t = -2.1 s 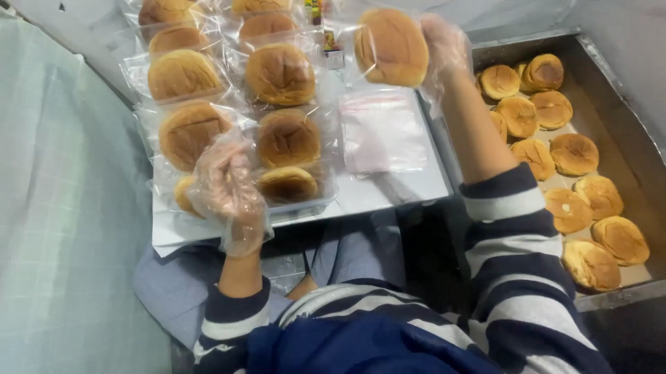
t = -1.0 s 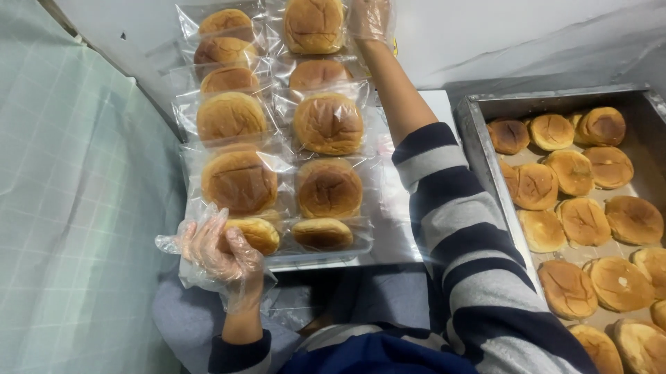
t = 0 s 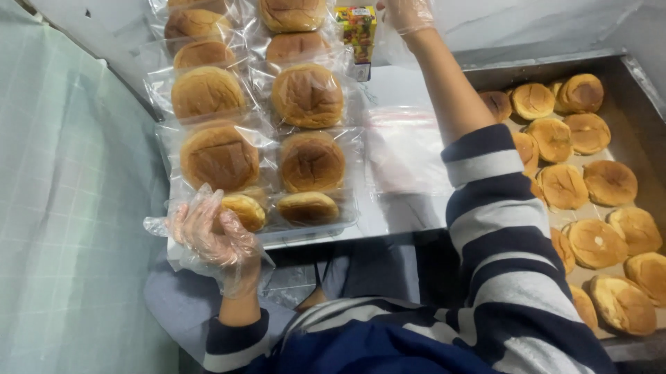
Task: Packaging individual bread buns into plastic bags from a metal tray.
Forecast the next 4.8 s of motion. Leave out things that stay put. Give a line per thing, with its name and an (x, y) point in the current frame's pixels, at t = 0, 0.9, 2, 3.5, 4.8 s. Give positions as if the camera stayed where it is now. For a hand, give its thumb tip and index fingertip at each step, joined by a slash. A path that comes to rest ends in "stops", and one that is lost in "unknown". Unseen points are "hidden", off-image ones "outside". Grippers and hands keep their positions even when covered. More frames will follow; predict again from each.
clear plastic bag: (406, 151) (406, 151) (406, 151) (411, 165) (444, 210)
left hand: (225, 214)/(220, 200) (375, 259)/(383, 250) (387, 247)/(396, 246) (396, 193)/(382, 171) (424, 211)/(431, 190)

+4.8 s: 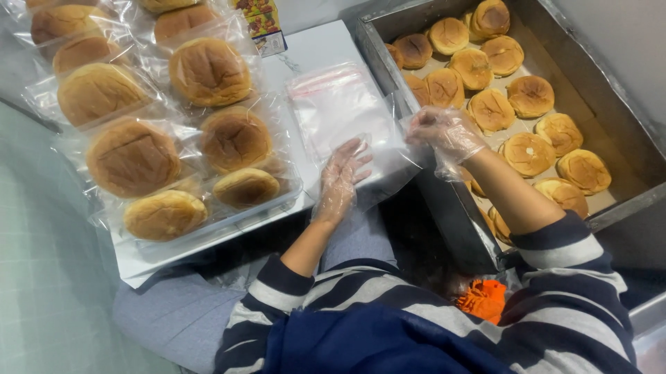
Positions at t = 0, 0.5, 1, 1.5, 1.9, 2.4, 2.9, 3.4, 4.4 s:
clear plastic bag: (377, 154) (377, 150) (376, 146) (382, 151) (382, 163) (381, 166) (386, 169) (398, 172) (390, 159)
left hand: (352, 158)/(355, 136) (348, 153)/(355, 136) (335, 141)/(354, 135) (334, 139)/(353, 131) (344, 140)/(364, 125) (341, 145)/(357, 132) (335, 138)/(365, 128) (328, 141)/(360, 132) (335, 147)/(352, 132)
right hand: (401, 135)/(405, 129) (417, 132)/(404, 129) (418, 127)/(415, 131) (437, 104)/(398, 114) (419, 137)/(390, 124) (410, 145)/(383, 136) (411, 138)/(373, 135) (418, 122)/(368, 141) (409, 137)/(372, 132)

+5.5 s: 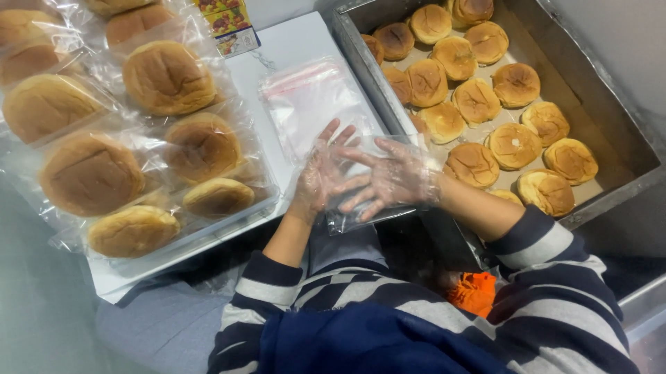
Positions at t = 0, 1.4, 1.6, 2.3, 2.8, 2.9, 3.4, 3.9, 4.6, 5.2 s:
clear plastic bag: (377, 182) (344, 169) (341, 164) (345, 171) (347, 172) stops
golden bread bun: (395, 85) (395, 85) (390, 72) (424, 77) (445, 94) (452, 89) (468, 73) (463, 82) (461, 96) (460, 99)
left hand: (319, 139)/(338, 121) (296, 142)/(307, 137) (294, 140)/(306, 137) (299, 144)/(310, 141) (301, 145)/(312, 142) (300, 146)/(312, 142) (300, 146)/(310, 142) (299, 148)/(309, 145) stops
right hand: (379, 138)/(336, 153) (417, 67)/(421, 84) (396, 63)/(402, 76) (429, 65)/(437, 65) (446, 91)/(455, 85) (453, 83)/(458, 81) (483, 72)/(483, 71) (457, 86)/(461, 86) (459, 96)/(479, 68) (466, 78)/(473, 76)

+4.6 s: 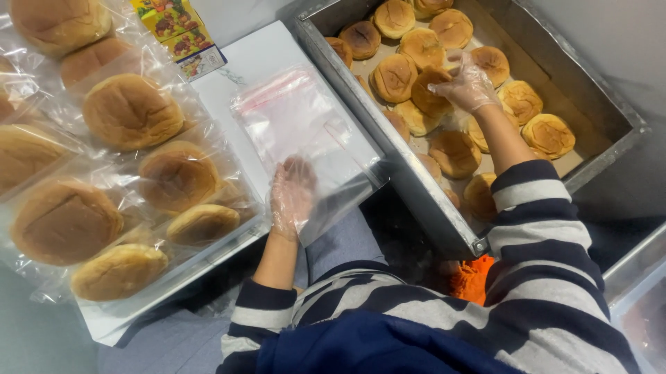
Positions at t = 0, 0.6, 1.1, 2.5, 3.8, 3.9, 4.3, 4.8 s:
clear plastic bag: (331, 185) (331, 185) (330, 186) (329, 167) (345, 157) (342, 158) (338, 161) (321, 136)
golden bread bun: (433, 90) (432, 93) (435, 93) (415, 71) (349, 151) (346, 154) (340, 160) (317, 135)
left hand: (281, 163)/(291, 160) (279, 166)/(290, 162) (280, 166)/(289, 162) (274, 140)/(291, 136) (306, 145)/(319, 135) (307, 144)/(321, 134) (322, 151)/(332, 143) (299, 135)/(305, 127)
right hand: (432, 90)/(448, 60) (436, 71)/(442, 68) (432, 86)/(431, 70) (428, 58)/(425, 62) (358, 136)/(349, 134) (345, 136)/(342, 132) (364, 131)/(342, 99) (378, 90)/(364, 92)

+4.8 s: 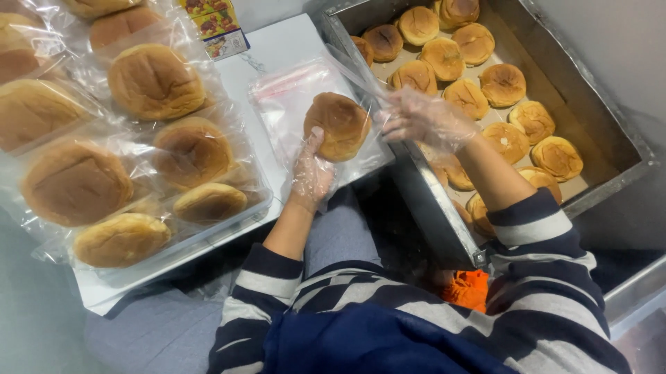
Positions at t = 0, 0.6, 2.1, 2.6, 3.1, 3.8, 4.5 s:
clear plastic bag: (339, 129) (358, 146) (346, 144) (370, 151) (369, 150) (361, 162) (231, 149)
golden bread bun: (336, 127) (358, 149) (347, 144) (371, 152) (370, 151) (361, 164) (233, 152)
left hand: (319, 124)/(325, 118) (333, 123)/(330, 122) (311, 141)/(302, 133) (325, 138)/(328, 141) (324, 145)/(329, 145) (334, 165)/(328, 137) (187, 207)/(169, 165)
right hand: (404, 88)/(387, 90) (391, 108)/(389, 108) (384, 119)/(379, 116) (385, 113)/(382, 116) (386, 117)/(382, 116) (385, 102)/(383, 105) (234, 78)/(248, 95)

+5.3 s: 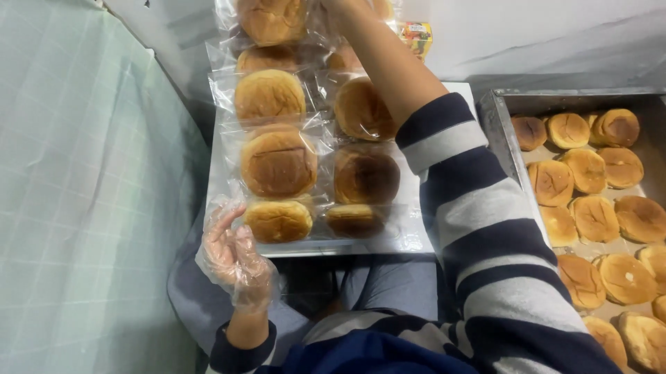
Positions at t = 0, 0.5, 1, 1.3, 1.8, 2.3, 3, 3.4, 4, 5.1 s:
clear plastic bag: (273, 18) (272, 20) (277, 38) stops
golden bread bun: (273, 18) (272, 20) (277, 38) stops
clear plastic bag: (446, 170) (446, 170) (446, 170) (446, 170) (446, 170) (446, 170) (449, 170) (448, 171) (454, 184) (471, 216)
left hand: (242, 228)/(238, 214) (230, 229)/(231, 217) (249, 225)/(250, 212) (275, 236)/(275, 218) (413, 249)/(413, 230) (453, 215)/(459, 201) (451, 214)/(451, 198) (451, 214)/(451, 203) (442, 203)/(426, 187) (457, 210)/(468, 203)
right hand: (404, 28)/(408, 47) (402, 63)/(405, 74) (459, 53)/(460, 73) (502, 89)/(503, 107) (501, 203)/(500, 194) (495, 208)/(493, 197) (497, 202)/(489, 188) (493, 202)/(482, 192) (511, 215)/(496, 207) (523, 214)/(528, 210)

